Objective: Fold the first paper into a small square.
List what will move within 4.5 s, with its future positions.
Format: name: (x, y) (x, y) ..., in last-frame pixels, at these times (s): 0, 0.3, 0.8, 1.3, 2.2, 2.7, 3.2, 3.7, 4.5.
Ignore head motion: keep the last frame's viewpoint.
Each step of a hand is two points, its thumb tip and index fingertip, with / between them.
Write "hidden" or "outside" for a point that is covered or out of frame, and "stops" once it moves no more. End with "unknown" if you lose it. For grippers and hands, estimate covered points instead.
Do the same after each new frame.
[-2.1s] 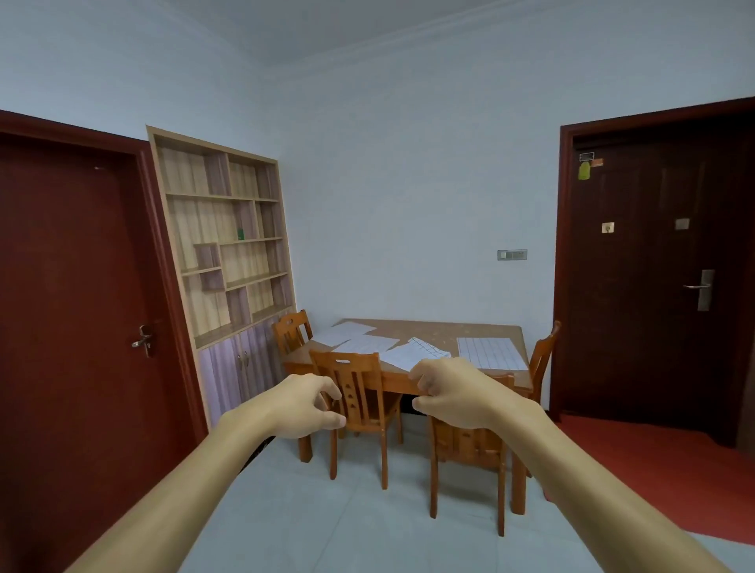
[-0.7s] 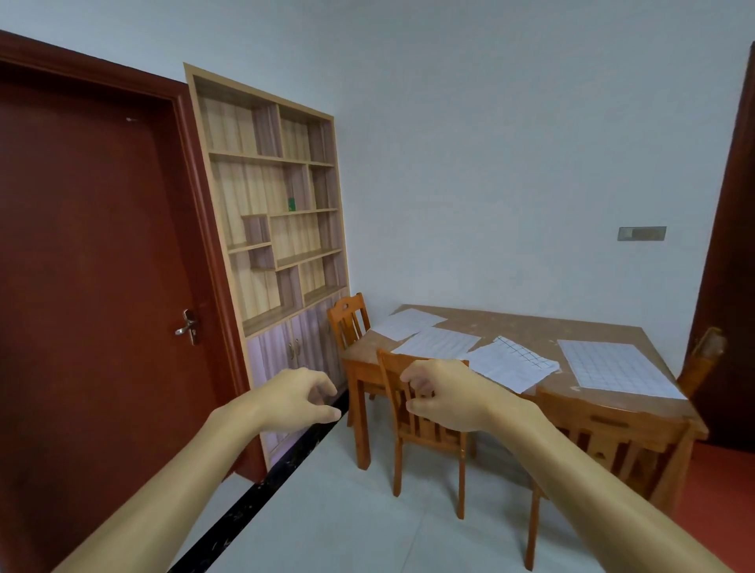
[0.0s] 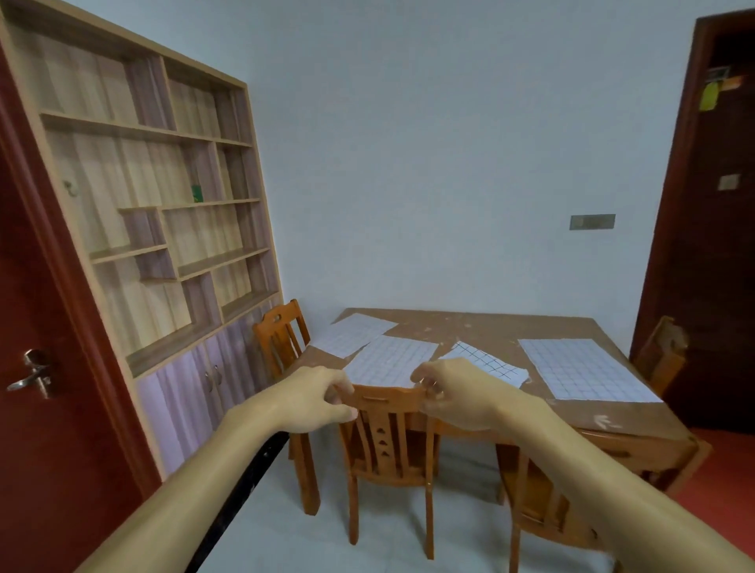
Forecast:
white grid-patterned paper sheet: (481, 365) (481, 365) (481, 365) (481, 365) (481, 365) (481, 365) (474, 365) (477, 349) (469, 367)
left hand: (361, 410)/(356, 391) (380, 346)/(379, 333) (425, 329)/(425, 323) (457, 287)/(456, 285) (460, 315)/(461, 315) (471, 366)/(474, 366) (473, 363)/(477, 359) (470, 339)/(475, 338) (441, 362)/(443, 362)
right hand: (420, 396)/(412, 376) (419, 344)/(416, 328) (458, 327)/(457, 317) (486, 284)/(484, 280) (482, 315)/(482, 314) (499, 371)/(500, 367) (506, 363)/(506, 363) (513, 340)/(511, 340) (511, 386)/(501, 379)

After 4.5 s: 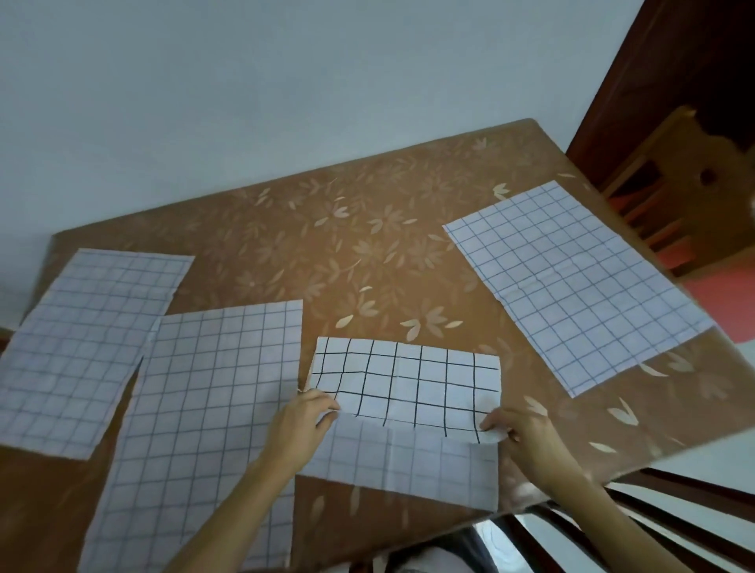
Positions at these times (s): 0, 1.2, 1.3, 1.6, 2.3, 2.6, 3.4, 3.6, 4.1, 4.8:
white grid-patterned paper sheet: (403, 416) (398, 433) (397, 431) (396, 433) (398, 435) (399, 433) (391, 411) (414, 410) (407, 418) (421, 417)
left hand: (334, 413)/(339, 410) (379, 406)/(380, 367) (385, 399)/(385, 361) (392, 400)/(381, 363) (418, 386)/(416, 352) (423, 384)/(410, 373) (375, 354)/(376, 349) (357, 376)/(345, 357) (328, 407)/(329, 382) (339, 402)/(344, 406)
right hand: (507, 441)/(486, 435) (431, 428)/(416, 392) (411, 408)/(400, 370) (404, 404)/(413, 371) (462, 386)/(462, 373) (457, 357)/(464, 351) (450, 410)/(477, 358) (462, 405)/(471, 369) (464, 412)/(467, 386) (482, 399)/(494, 406)

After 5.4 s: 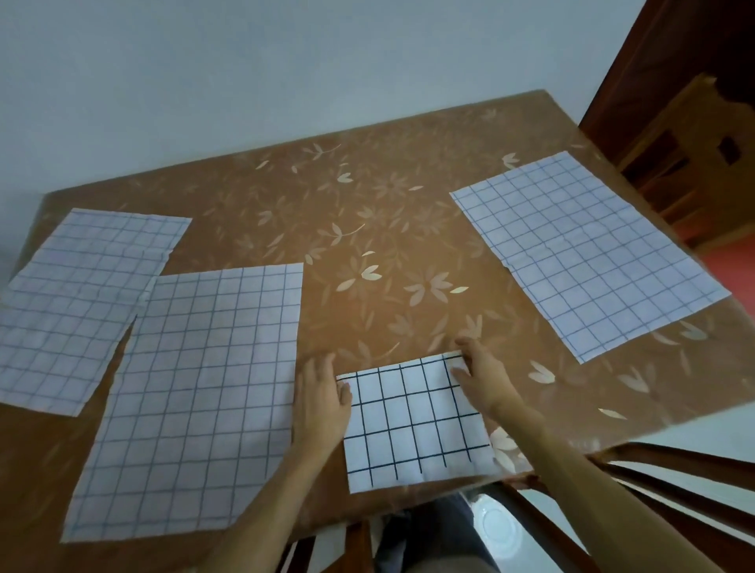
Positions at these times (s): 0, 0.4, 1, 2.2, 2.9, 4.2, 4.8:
white grid-patterned paper sheet: (413, 423) (409, 419) (412, 424) (393, 392) (413, 414) (409, 425) (414, 423)
left hand: (344, 383)/(336, 360) (405, 411)/(402, 379) (414, 374)/(411, 347) (365, 368)/(381, 370) (364, 399)/(366, 389) (373, 409)/(377, 395) (392, 443)/(390, 399)
right hand: (457, 370)/(457, 344) (413, 407)/(409, 374) (452, 400)/(445, 360) (430, 398)/(436, 381) (462, 403)/(452, 397) (454, 412)/(445, 403) (443, 431)/(451, 399)

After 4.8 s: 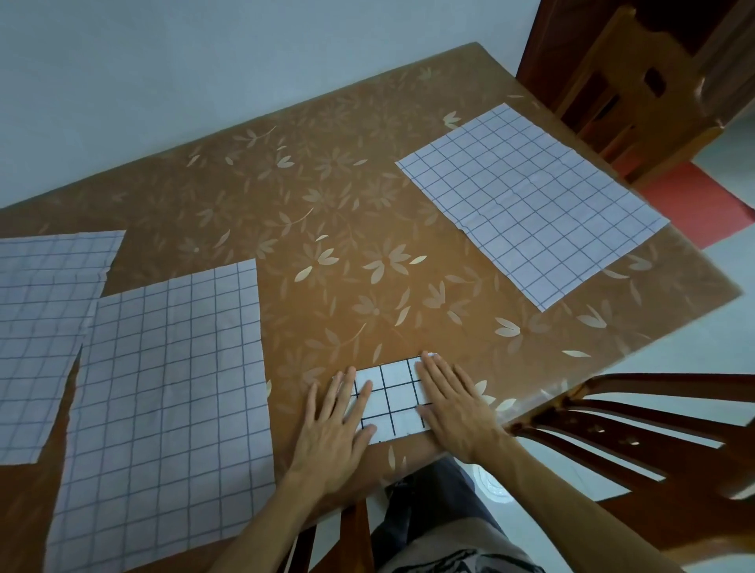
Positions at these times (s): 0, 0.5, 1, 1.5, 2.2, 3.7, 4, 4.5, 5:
white grid-patterned paper sheet: (392, 399) (395, 406) (403, 400) (413, 398) (416, 410) (401, 395) (402, 395) stops
left hand: (372, 423)/(365, 381) (394, 373)/(397, 356) (392, 381)/(393, 378) (385, 399)/(385, 389) (384, 398)/(386, 393) (393, 424)/(380, 384) (393, 417)/(381, 379) (357, 375)/(368, 362) (374, 457)/(381, 442)
right hand: (420, 401)/(424, 369) (436, 395)/(426, 345) (427, 396)/(451, 350) (438, 393)/(431, 390) (441, 385)/(433, 386) (408, 406)/(415, 384) (417, 396)/(419, 361) (418, 362)/(406, 355) (443, 428)/(422, 389)

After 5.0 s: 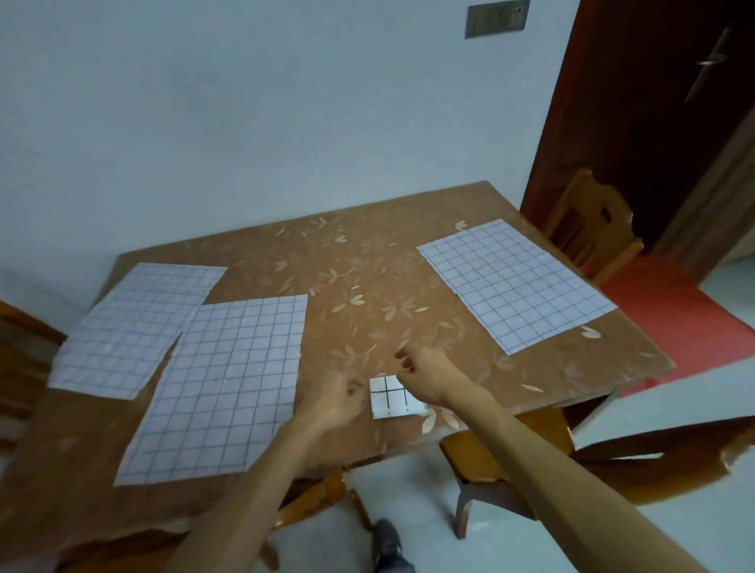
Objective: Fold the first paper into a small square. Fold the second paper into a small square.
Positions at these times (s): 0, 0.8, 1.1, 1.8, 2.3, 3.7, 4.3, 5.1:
white grid-patterned paper sheet: (226, 380) (226, 380) (226, 380) (226, 378) (218, 380) (218, 422) (224, 418) (233, 418)
left hand: (362, 385)/(368, 383) (187, 446)/(197, 436) (180, 471)/(194, 450) (193, 484)/(190, 473) (192, 447)/(190, 453) (128, 489)/(134, 470) (126, 470)/(121, 455) (143, 469)/(136, 462)
right hand: (405, 369)/(398, 353) (226, 419)/(221, 407) (231, 454)/(229, 433) (259, 469)/(251, 434) (246, 463)/(244, 424) (268, 404)/(268, 404) (287, 408)/(288, 418) (292, 400)/(298, 407)

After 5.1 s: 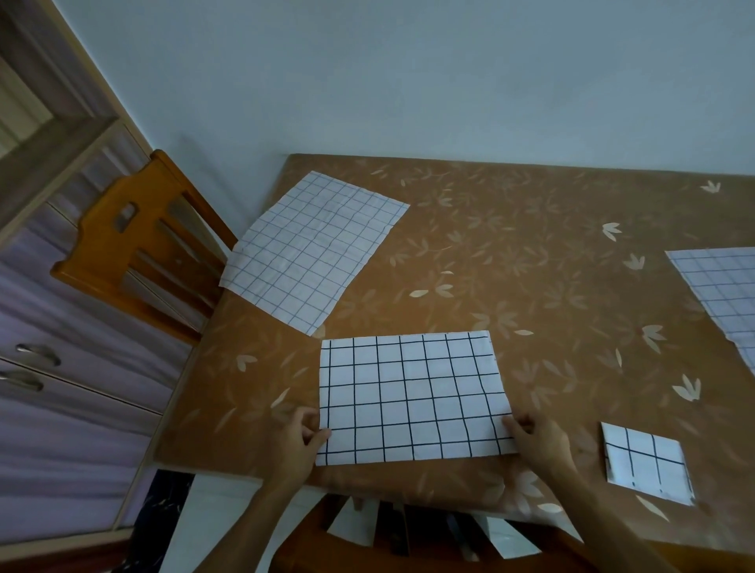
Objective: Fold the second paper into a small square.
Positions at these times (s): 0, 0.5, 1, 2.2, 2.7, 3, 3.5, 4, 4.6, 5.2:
white grid-patterned paper sheet: (413, 397) (414, 394) (412, 391) (411, 394) (437, 384) (455, 386) (440, 421) (422, 429) (423, 421) (426, 418)
left hand: (330, 430)/(319, 416) (337, 407)/(324, 397) (399, 409)/(394, 375) (361, 411)/(358, 381) (308, 406)/(349, 377) (365, 409)/(381, 397) (384, 451)/(383, 452) (358, 458)/(359, 458) (371, 444)/(364, 433) (366, 430)/(350, 422)
right hand: (507, 416)/(512, 427) (515, 412)/(525, 414) (410, 409)/(421, 379) (359, 465)/(371, 464) (431, 434)/(428, 429) (478, 455)/(472, 427) (508, 457)/(498, 447) (498, 452)/(494, 461) (487, 453)/(487, 462) (490, 448)/(502, 460)

